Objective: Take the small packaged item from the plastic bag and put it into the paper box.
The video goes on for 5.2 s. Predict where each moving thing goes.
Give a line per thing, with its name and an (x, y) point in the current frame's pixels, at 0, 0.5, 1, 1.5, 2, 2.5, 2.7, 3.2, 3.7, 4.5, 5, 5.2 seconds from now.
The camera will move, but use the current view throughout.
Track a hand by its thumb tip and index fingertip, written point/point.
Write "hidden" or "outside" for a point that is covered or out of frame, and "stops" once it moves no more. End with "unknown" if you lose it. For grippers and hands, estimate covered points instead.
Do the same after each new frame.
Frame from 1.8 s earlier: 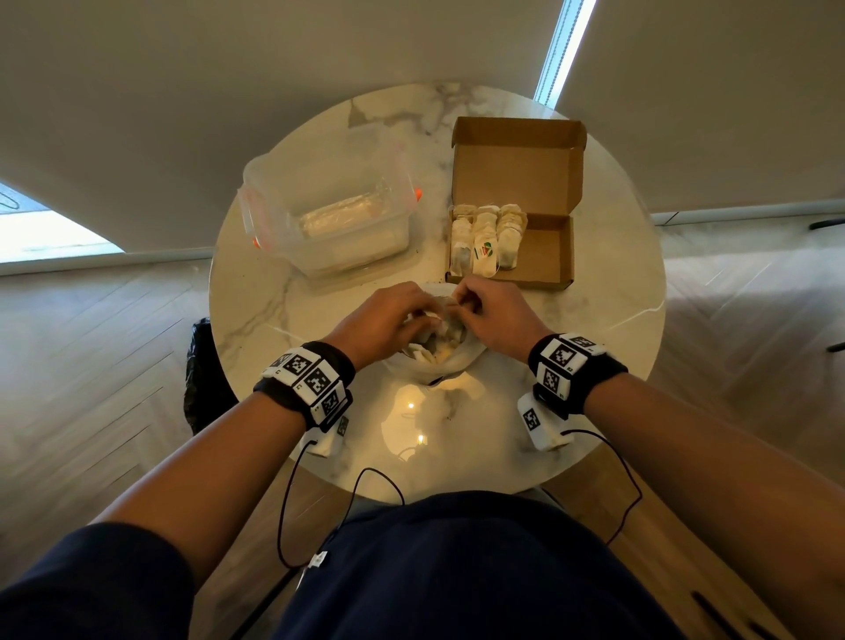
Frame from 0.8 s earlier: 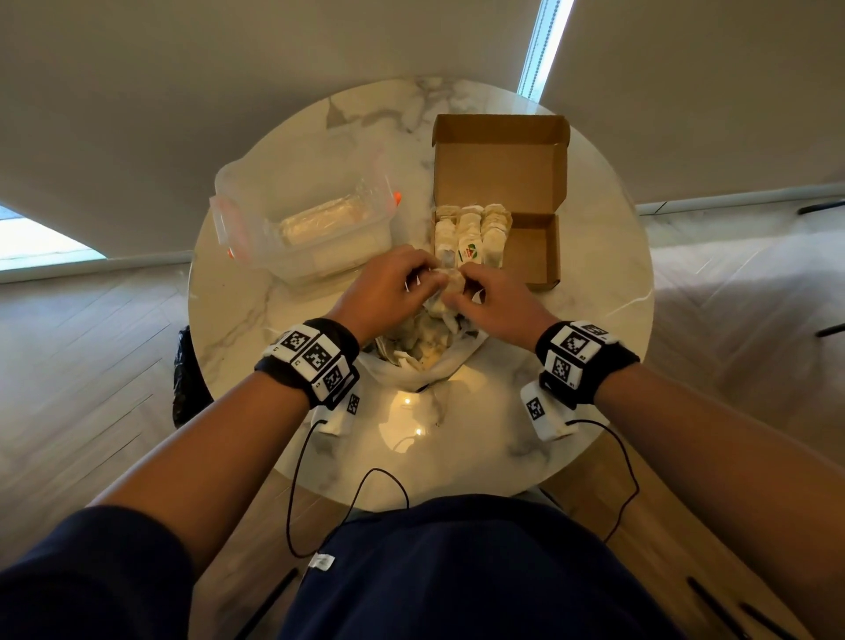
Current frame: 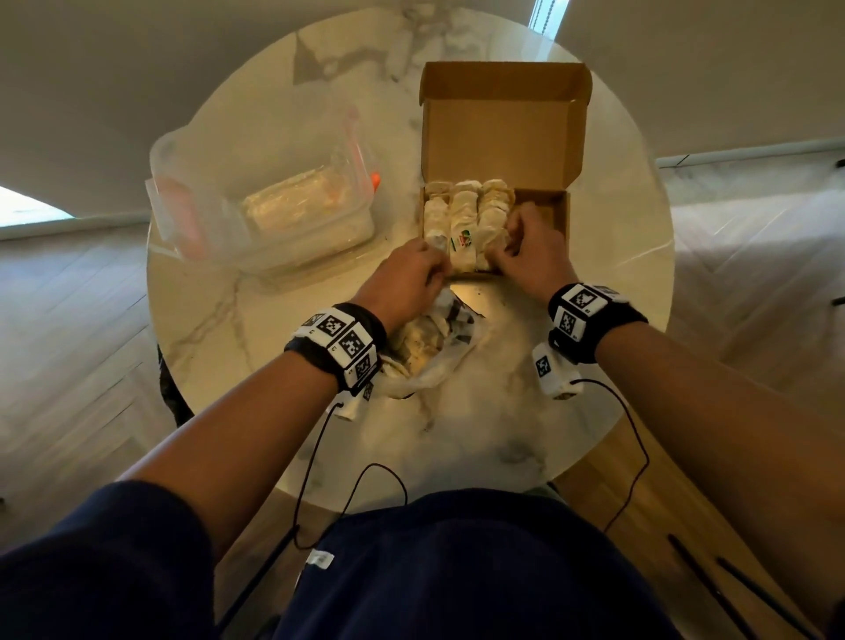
small white tea bag: hidden hidden hidden hidden (394, 353) (403, 351) (409, 350) (401, 359) (436, 335) (498, 251) (494, 238) (493, 237)
left hand: (443, 276)/(450, 270) (440, 272)/(451, 267) (416, 293)/(424, 285) (379, 353)/(386, 347) (383, 352)/(389, 346) (379, 368)/(384, 353) (393, 372)/(397, 360) (393, 341)/(399, 320) (426, 315)/(428, 311) (455, 277)/(458, 266) (444, 269)/(455, 257) (444, 268)/(455, 257)
right hand: (495, 251)/(508, 235) (482, 258)/(487, 236) (469, 257)/(468, 242) (418, 339)/(403, 329) (406, 366)/(403, 346) (417, 342)/(427, 349) (424, 343)/(430, 345) (419, 347)/(410, 345) (433, 331)/(442, 335) (498, 250)/(499, 244) (497, 237)/(498, 233) (487, 254)/(495, 239)

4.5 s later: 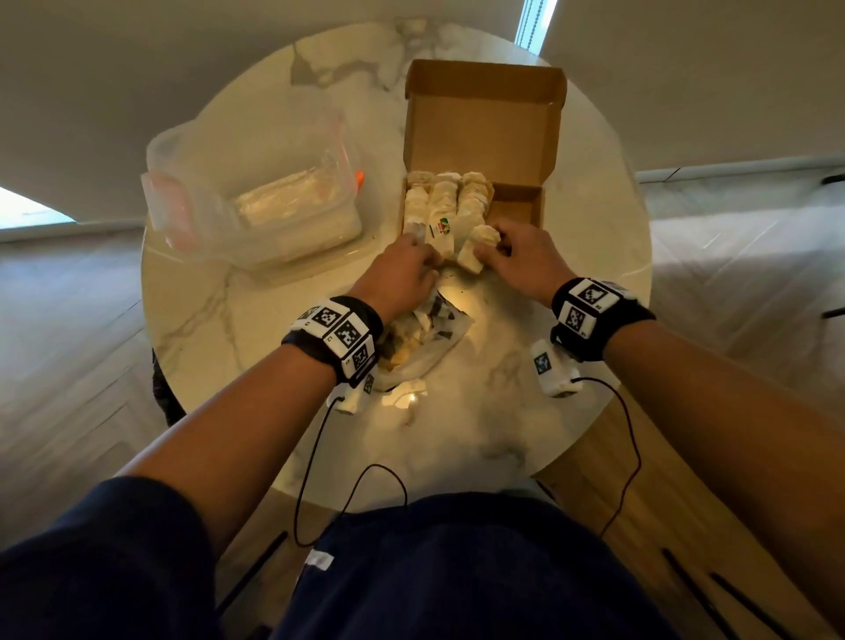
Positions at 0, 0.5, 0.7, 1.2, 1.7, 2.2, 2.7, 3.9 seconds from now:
small white tea bag: (477, 247) (473, 234) (472, 232) (467, 237) (469, 247) (452, 263) stops
brown cardboard box: (479, 172) (479, 172) (479, 170) (491, 181) (495, 189) (487, 196) stops
left hand: (437, 273)/(440, 263) (427, 265)/(438, 255) (427, 264)/(438, 255) (427, 268)/(436, 260) (430, 274)/(438, 262) (376, 317)/(388, 311) (393, 342)/(386, 348) (400, 365)/(382, 327)
right hand: (478, 247)/(480, 242) (478, 235)/(480, 232) (469, 251)/(477, 237) (467, 256)/(467, 249) (463, 269)/(471, 258) (430, 289)/(427, 287) (421, 326)/(410, 323) (400, 319)/(408, 320)

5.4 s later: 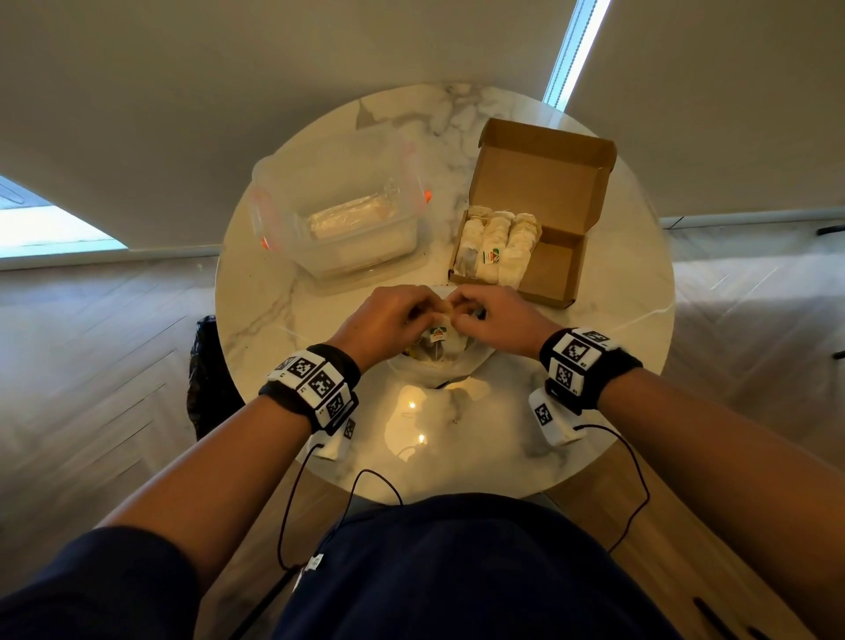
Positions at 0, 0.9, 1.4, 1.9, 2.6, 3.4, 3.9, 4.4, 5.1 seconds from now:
tea bag with red-marked tag: (442, 323) (459, 294) (456, 295) (490, 298) (461, 323) (519, 274) (519, 270) (513, 266) (512, 268)
left hand: (439, 315)/(443, 306) (449, 338)/(446, 328) (459, 328)/(450, 313) (444, 319)/(452, 311) (459, 306)/(461, 299) (481, 274)/(488, 266) (474, 279)/(477, 278) (475, 279)/(481, 282) (450, 294)/(454, 293)
right hand: (454, 319)/(447, 311) (464, 285)/(462, 275) (468, 292)/(461, 282) (499, 292)/(495, 285) (468, 314)/(465, 311) (518, 268)/(521, 271) (516, 275)/(524, 274) (502, 280)/(512, 270) (493, 285)/(496, 284)

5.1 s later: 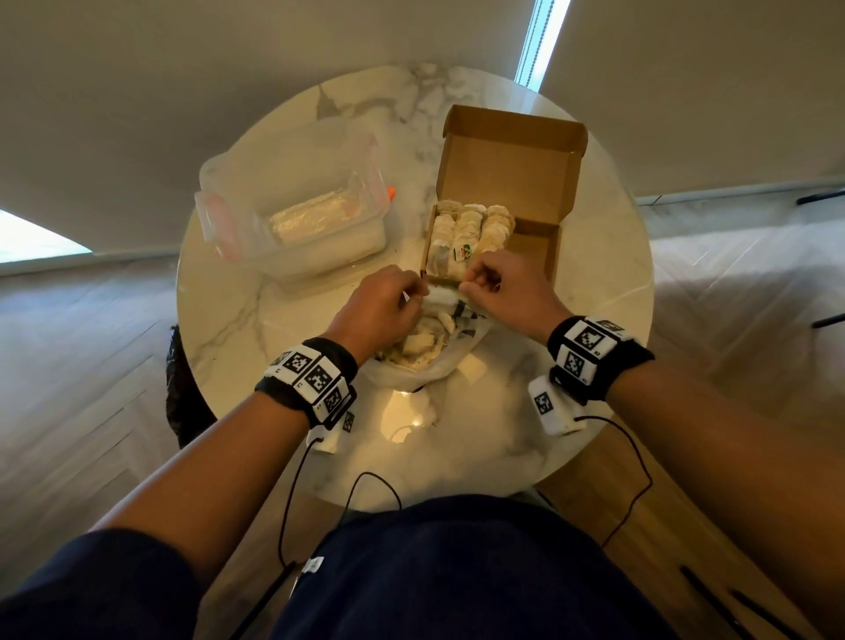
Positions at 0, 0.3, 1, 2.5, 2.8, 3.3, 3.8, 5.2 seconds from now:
tea bag with yellow tag: hidden hidden (407, 326) (409, 332) (411, 329) (423, 323) (421, 316) (431, 325)
left hand: (420, 296)/(425, 294) (417, 351)/(415, 345) (389, 336)/(394, 324) (398, 325)/(402, 313) (401, 323)/(405, 309) (399, 335)/(408, 310) (415, 307)/(416, 295) (425, 318)/(431, 299)
right hand: (464, 285)/(467, 284) (441, 329)/(435, 327) (417, 330)/(422, 333) (426, 331)/(414, 322) (412, 330)/(417, 332) (429, 309)/(427, 310) (422, 316)/(424, 312) (440, 315)/(440, 315)

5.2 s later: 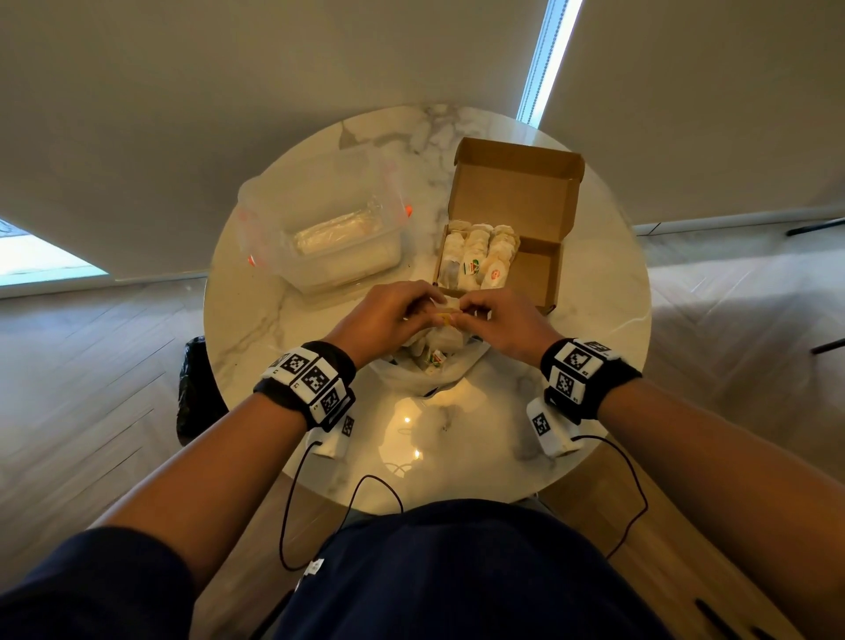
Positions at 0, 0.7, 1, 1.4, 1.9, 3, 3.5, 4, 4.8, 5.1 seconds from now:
tea bag with yellow tag: (445, 327) (437, 326) (439, 323) (436, 321) (447, 303) (444, 299) (434, 315) (434, 316) (453, 317) (460, 314)
left hand: (440, 319)/(445, 303) (433, 312)/(434, 304) (433, 318)/(431, 309) (427, 314)/(425, 306) (420, 332)/(426, 330) (425, 318)/(428, 312) (427, 310)/(428, 306) (431, 302)/(435, 282) (432, 346)/(447, 319) (444, 341)/(450, 337)
right hand: (453, 318)/(453, 319) (441, 322)/(452, 328) (443, 313)/(450, 319) (445, 306)/(446, 310) (454, 291)/(456, 296) (456, 290)/(451, 298) (444, 304)/(439, 309) (446, 305)/(434, 305) (463, 304)/(461, 304) (470, 306)/(467, 309)

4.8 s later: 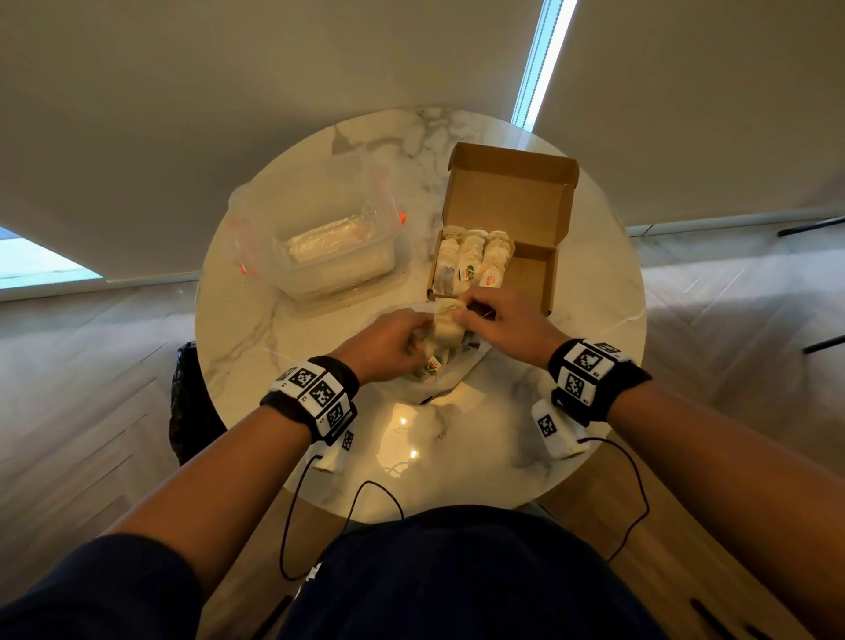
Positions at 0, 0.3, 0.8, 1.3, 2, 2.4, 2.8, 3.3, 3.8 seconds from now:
tea bag with yellow tag: (448, 326) (454, 324) (474, 324) (455, 327) (523, 267) (522, 254) stops
left hand: (426, 355)/(441, 328) (439, 350)/(444, 345) (432, 336)/(434, 336) (448, 323)/(441, 321) (486, 286)/(486, 283) (486, 303)/(491, 302) (485, 301)/(492, 300) (467, 292)/(472, 292) (415, 351)/(422, 350)
right hand: (457, 313)/(455, 312) (464, 315)/(461, 318) (480, 314)/(483, 321) (463, 322)/(459, 325) (522, 264)/(521, 264) (529, 247)/(530, 252) (530, 251)/(526, 252) (546, 253)/(544, 253) (456, 329)/(450, 329)

